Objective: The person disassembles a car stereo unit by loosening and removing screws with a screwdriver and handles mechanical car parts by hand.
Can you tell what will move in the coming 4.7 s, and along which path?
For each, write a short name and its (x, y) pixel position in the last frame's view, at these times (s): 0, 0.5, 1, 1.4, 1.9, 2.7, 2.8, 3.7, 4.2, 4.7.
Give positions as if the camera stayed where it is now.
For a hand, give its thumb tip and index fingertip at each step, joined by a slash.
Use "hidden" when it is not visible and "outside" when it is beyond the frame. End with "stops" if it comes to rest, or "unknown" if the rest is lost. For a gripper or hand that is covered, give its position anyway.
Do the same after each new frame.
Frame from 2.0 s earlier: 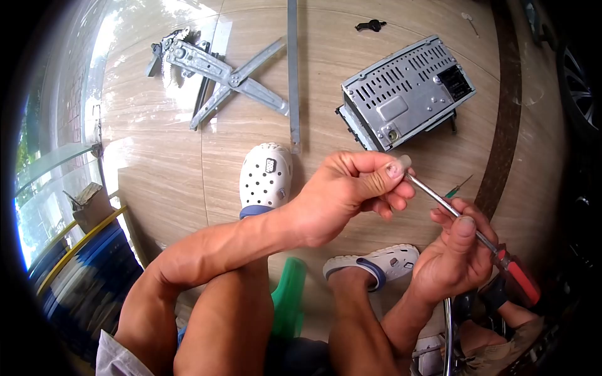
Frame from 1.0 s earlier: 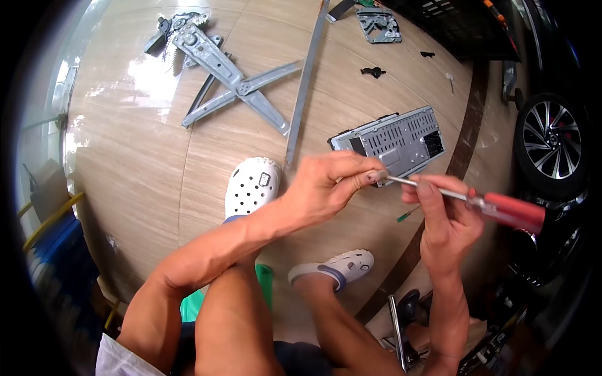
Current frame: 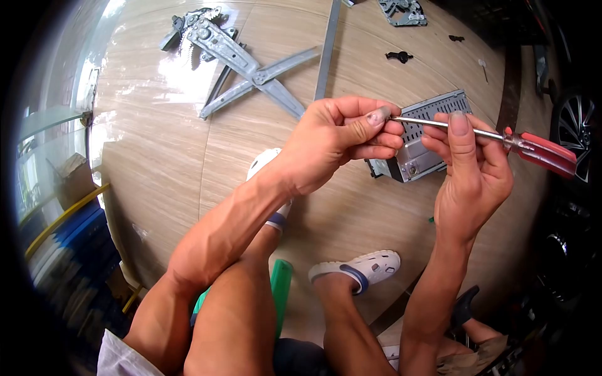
red-handled screwdriver: (495, 137) (492, 136) (493, 151) (494, 155) (487, 158) (485, 158) (484, 157) (487, 115) (481, 110) (494, 129)
left hand: (380, 113)/(394, 111) (373, 113)/(385, 105) (385, 122)/(386, 105) (379, 111)/(387, 105) (368, 103)/(387, 113) (372, 105)/(387, 111) (373, 107)/(387, 110) (401, 111)/(403, 106) (399, 110)/(401, 110) (386, 93)/(397, 106)
right hand: (459, 117)/(451, 113) (457, 113)/(450, 105) (454, 124)/(450, 114) (461, 126)/(456, 116) (456, 133)/(451, 118) (446, 129)/(446, 119) (445, 128)/(446, 119) (447, 101)/(448, 99) (440, 100)/(440, 97) (464, 111)/(459, 108)

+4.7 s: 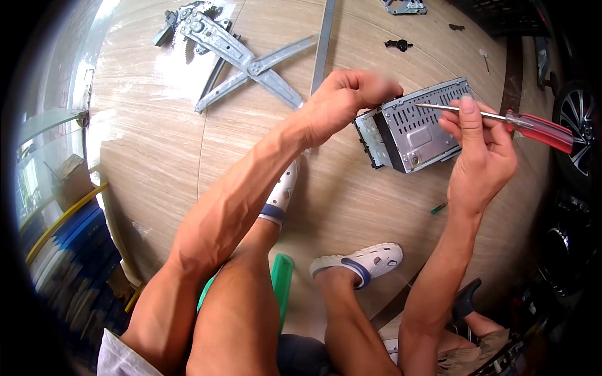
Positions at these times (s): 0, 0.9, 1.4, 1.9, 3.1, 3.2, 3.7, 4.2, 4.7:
red-handled screwdriver: (500, 118) (484, 119) (503, 126) (503, 125) (504, 121) (506, 116) (494, 99) (485, 96) (486, 96)
left hand: (386, 80)/(398, 94) (382, 99)/(392, 101) (390, 91)/(404, 104) (392, 98)/(402, 115) (403, 101)/(406, 111) (408, 99)/(408, 106) (408, 99)/(405, 98) (404, 93)/(409, 94) (374, 62)/(407, 97)
right hand: (468, 98)/(464, 96) (445, 102)/(446, 97) (469, 104)/(465, 96) (465, 101)/(461, 95) (456, 100)/(454, 100) (461, 92)/(462, 91) (453, 85)/(452, 84) (443, 84)/(443, 84) (445, 84)/(445, 84)

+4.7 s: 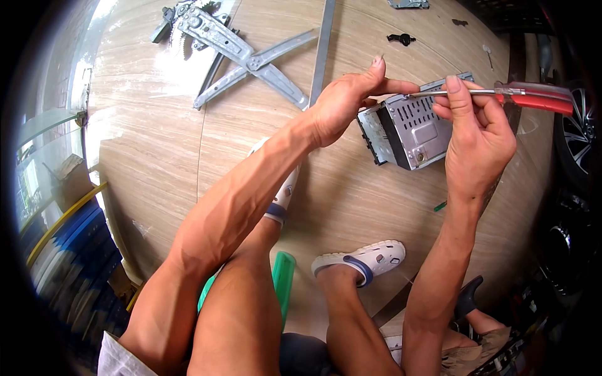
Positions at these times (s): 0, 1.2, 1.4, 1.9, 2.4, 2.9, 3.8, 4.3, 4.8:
red-handled screwdriver: (494, 92) (476, 77) (470, 69) (474, 69) (484, 82) (476, 76) (475, 78) (477, 71) (474, 70)
left hand: (379, 55)/(412, 92) (386, 71)/(411, 91) (392, 87)/(410, 90) (407, 105)/(408, 90) (408, 101)/(411, 90) (405, 106)/(404, 88) stops
right hand: (453, 79)/(452, 78) (428, 77)/(438, 76) (424, 73)/(435, 71) (418, 70)/(439, 81) (434, 78)/(435, 64) (427, 79)/(434, 72) (426, 83)/(429, 74) (430, 74)/(430, 66) (422, 78)/(430, 65)

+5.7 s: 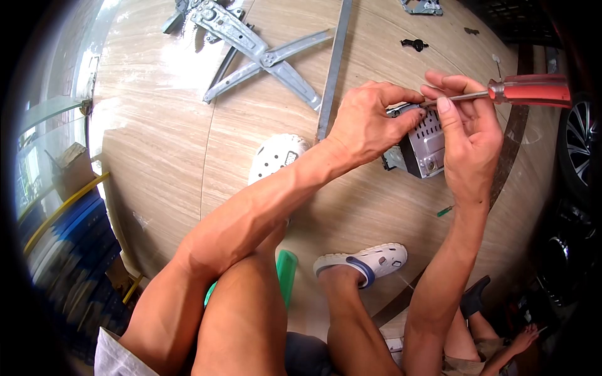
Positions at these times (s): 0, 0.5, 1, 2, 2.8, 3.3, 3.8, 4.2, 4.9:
red-handled screwdriver: (495, 92) (491, 98) (490, 92) (494, 96) (482, 79) (488, 84) (526, 79) (524, 67) (521, 63)
silver car stereo unit: (430, 134) (429, 134) (430, 134) (429, 135) (427, 136) (418, 167) stops
left hand: (417, 116)/(414, 98) (416, 117)/(413, 97) (419, 125)/(403, 104) (414, 132)/(401, 102) (414, 131)/(401, 101) (433, 64)/(423, 41) (530, 78)/(518, 45) (532, 93)/(520, 61) (514, 86)/(505, 55)
right hand: (443, 93)/(445, 80) (439, 95)/(443, 83) (440, 91)/(449, 89) (437, 90)/(444, 88) (430, 85)/(441, 89) (429, 89)/(433, 92) (445, 103)/(445, 113) (445, 99)/(440, 105) (442, 102)/(435, 101)

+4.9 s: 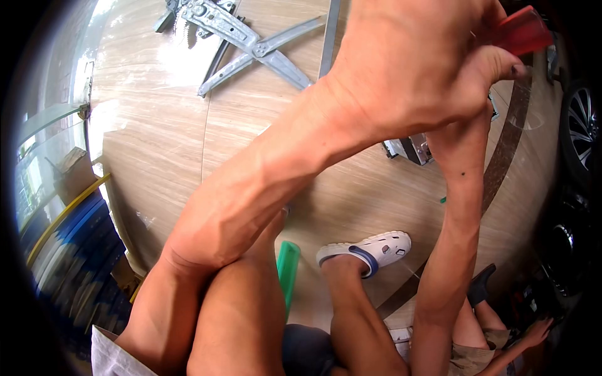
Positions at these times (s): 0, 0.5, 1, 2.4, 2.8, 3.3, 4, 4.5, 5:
red-handled screwdriver: (515, 36) (520, 44) (502, 40) (553, 121) (527, 122) (523, 121) (482, 111) (485, 186) (410, 192)
silver car stereo unit: (413, 148) (413, 148) (413, 148) (450, 120) (454, 121) (453, 122) (449, 122) (447, 120) (452, 114)
left hand: (510, 56)/(496, 24) (510, 39)/(503, 10) (499, 63)/(507, 27) (435, 108)/(429, 83) (429, 105)/(426, 84) (429, 102)/(427, 85) (426, 103)/(428, 87) (429, 108)/(430, 87) (460, 167)/(470, 94)
right hand: (438, 81)/(430, 81) (430, 80)/(426, 73) (430, 83)/(432, 83) (511, 116)/(501, 106) (517, 172)/(508, 165) (508, 171)/(504, 168) (484, 162)/(479, 165) (473, 220)/(459, 221) (399, 221)/(396, 223)

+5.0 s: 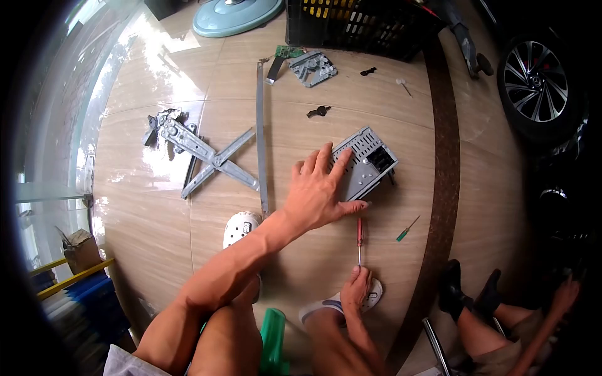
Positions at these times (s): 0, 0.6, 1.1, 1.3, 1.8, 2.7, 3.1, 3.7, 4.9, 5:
silver car stereo unit: (359, 166) (360, 164) (358, 164) (359, 165) (361, 176) (349, 188) stops
metal CD mechanism with circuit board: (313, 69) (313, 69) (313, 69) (313, 69) (313, 69) (314, 66) (317, 73) (278, 80) (296, 103) (295, 106)
left hand: (359, 203)/(344, 148) (355, 203)/(349, 152) (355, 202)/(350, 154) (354, 202)/(351, 155) (348, 192)/(340, 147) (314, 89)/(305, 79) (328, 89)/(315, 82) (248, 83)/(265, 89) (265, 102)/(277, 113) (265, 106)/(278, 116)

